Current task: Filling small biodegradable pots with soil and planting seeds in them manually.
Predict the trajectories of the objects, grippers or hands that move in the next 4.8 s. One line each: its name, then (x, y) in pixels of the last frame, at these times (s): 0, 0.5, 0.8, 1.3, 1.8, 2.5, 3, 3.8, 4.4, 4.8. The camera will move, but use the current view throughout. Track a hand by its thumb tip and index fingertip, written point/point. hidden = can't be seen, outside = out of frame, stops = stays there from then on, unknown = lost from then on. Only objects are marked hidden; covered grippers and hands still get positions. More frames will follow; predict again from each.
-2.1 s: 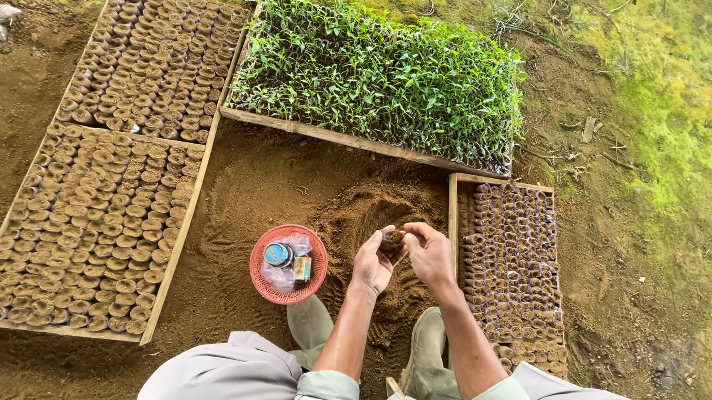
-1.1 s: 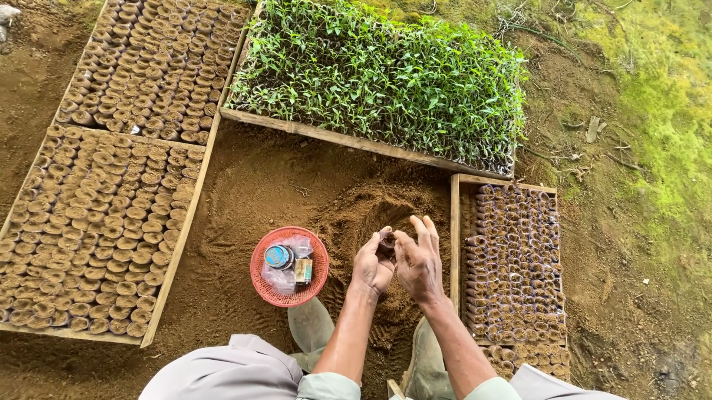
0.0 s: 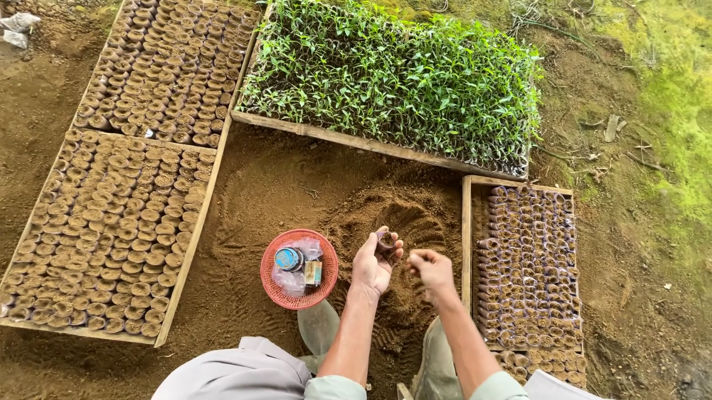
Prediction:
small soil-filled plastic seedling bag: (386, 241) (396, 246) (397, 250) (402, 252) (410, 264) (409, 264) (408, 266) (409, 266) (402, 275) (410, 281)
left hand: (369, 232)/(383, 227) (380, 234)/(391, 230) (385, 233)/(396, 231) (389, 237)/(400, 232) (404, 251)/(413, 239) (398, 255)/(407, 240) (393, 252)/(413, 250) (383, 247)/(407, 252) (385, 252)/(410, 260) (405, 265)/(412, 259)
right hand: (412, 257)/(410, 253) (402, 245)/(390, 241) (404, 247)/(393, 242) (421, 248)/(423, 239) (414, 255)/(420, 246) (417, 259)/(422, 252) (418, 259)/(421, 254) (428, 269)/(431, 266) (410, 277)/(407, 272) (425, 284)/(420, 280)

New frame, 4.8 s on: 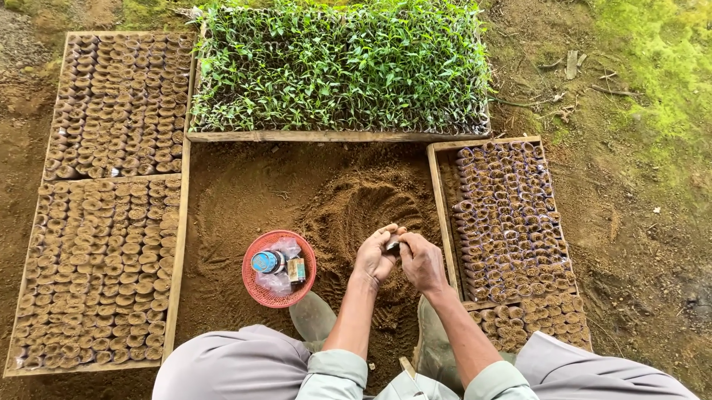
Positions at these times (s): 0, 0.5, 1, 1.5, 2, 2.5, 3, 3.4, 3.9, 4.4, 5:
small soil-filled plastic seedling bag: (392, 244) (394, 246) (441, 213) (447, 194) (450, 200) (447, 197) (446, 203) (442, 204) (454, 213) stops
left hand: (386, 232)/(392, 225) (393, 234)/(395, 228) (418, 214)/(414, 215) (438, 200)/(439, 191) (437, 210)/(446, 197) (436, 205)/(440, 186) (412, 219)/(415, 204) (407, 223)/(409, 211) (442, 210)/(441, 193) (445, 214)/(456, 197) (445, 217)/(456, 193)
right hand: (402, 243)/(398, 240) (402, 243)/(397, 240) (448, 210)/(440, 209) (457, 195)/(452, 193) (455, 199)/(450, 200) (454, 201)/(451, 201) (452, 195)/(451, 194) (450, 202)/(449, 203) (462, 216)/(458, 217) (461, 210)/(462, 212) (462, 219)/(455, 216)

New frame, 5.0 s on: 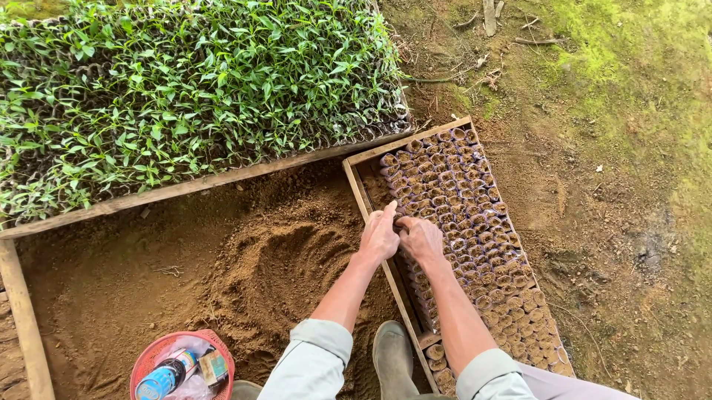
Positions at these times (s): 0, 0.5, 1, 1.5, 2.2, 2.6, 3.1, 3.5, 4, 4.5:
left hand: (386, 237)/(393, 204) (390, 261)/(394, 225) (403, 261)/(408, 232) (388, 249)/(397, 211) (381, 232)/(387, 209) (381, 234)/(388, 216) (365, 254)/(369, 238) (364, 256)/(365, 240) (382, 239)/(386, 220) (383, 236)/(395, 212)
right hand: (406, 230)/(397, 226) (384, 197)/(382, 195) (378, 203)/(377, 201) (406, 201)/(406, 195) (404, 218)/(396, 210) (401, 210)/(396, 208) (381, 209)/(377, 192) (389, 213)/(388, 214) (415, 219)/(414, 213) (415, 225)/(410, 222)

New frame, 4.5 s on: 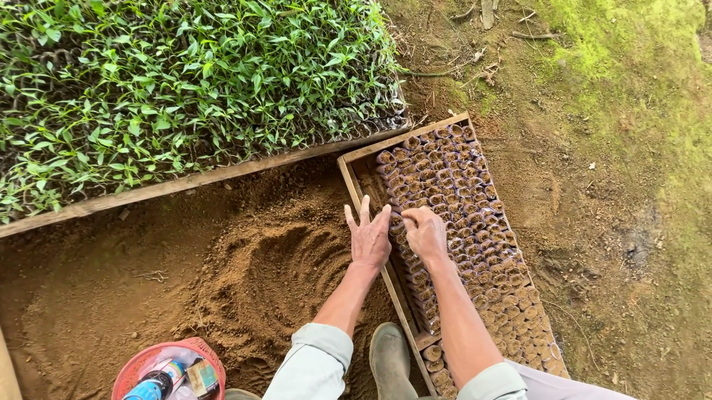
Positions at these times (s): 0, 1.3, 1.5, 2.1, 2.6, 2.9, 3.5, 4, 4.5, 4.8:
left hand: (374, 232)/(387, 208) (379, 239)/(389, 207) (378, 241)/(390, 207) (375, 244)/(393, 211) (356, 260)/(356, 241) (389, 228)/(383, 236) (386, 222)/(384, 226) stops

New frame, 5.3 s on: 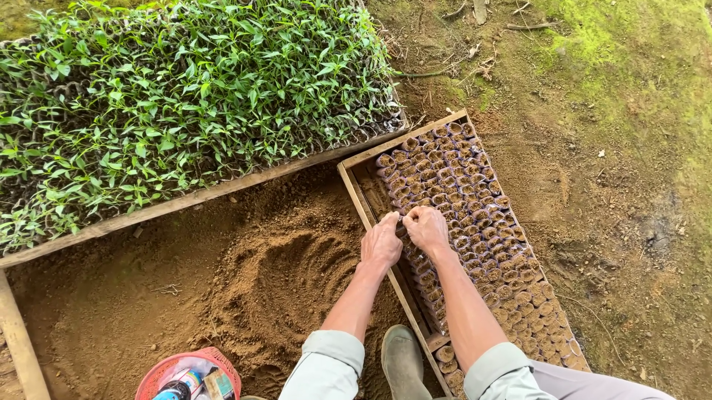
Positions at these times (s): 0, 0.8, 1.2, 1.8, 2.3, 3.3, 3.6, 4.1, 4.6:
small soil-filled plastic seedling bag: (399, 223) (390, 213) stops
small empty clear plastic bag: hidden hidden hidden hidden hidden (194, 363) (213, 351) (308, 336) (305, 345)
left hand: (387, 235)/(397, 214) (325, 309)/(327, 295) (314, 358)/(314, 360) (226, 389)/(223, 380) outside/(210, 392) (212, 398)/(204, 392) (203, 383)/(197, 377) (291, 330)/(297, 339) (292, 332)/(296, 340)
right hand: (408, 220)/(406, 225) (355, 291)/(353, 290) (320, 323)/(316, 313) (228, 356)/(224, 350) (211, 342)/(210, 347) (198, 365)/(193, 363) (224, 352)/(224, 351) (317, 340)/(320, 343) (303, 346)/(303, 332)

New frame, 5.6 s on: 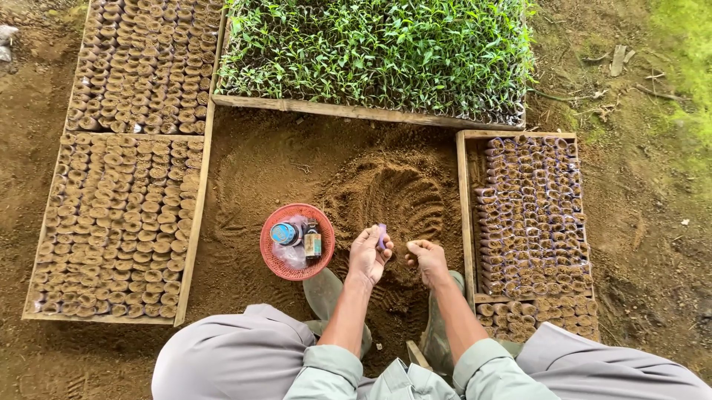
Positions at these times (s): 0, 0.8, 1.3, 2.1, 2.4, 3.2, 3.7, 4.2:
small empty clear plastic bag: (380, 237) (387, 239) (393, 240) (400, 230) (400, 234) (391, 233) stops
left hand: (375, 224)/(377, 230) (376, 224)/(379, 232) (386, 230)/(386, 238) (401, 235)/(401, 235) (395, 235)/(395, 239) (387, 237)/(389, 242) (388, 235)/(391, 240) (392, 234)/(395, 238)
right hand: (410, 242)/(410, 244) (392, 237)/(393, 238) (399, 234)/(399, 236) (404, 229)/(405, 232) (404, 236)/(404, 236) (408, 229)/(406, 230) (404, 225)/(397, 225) (405, 224)/(400, 222)

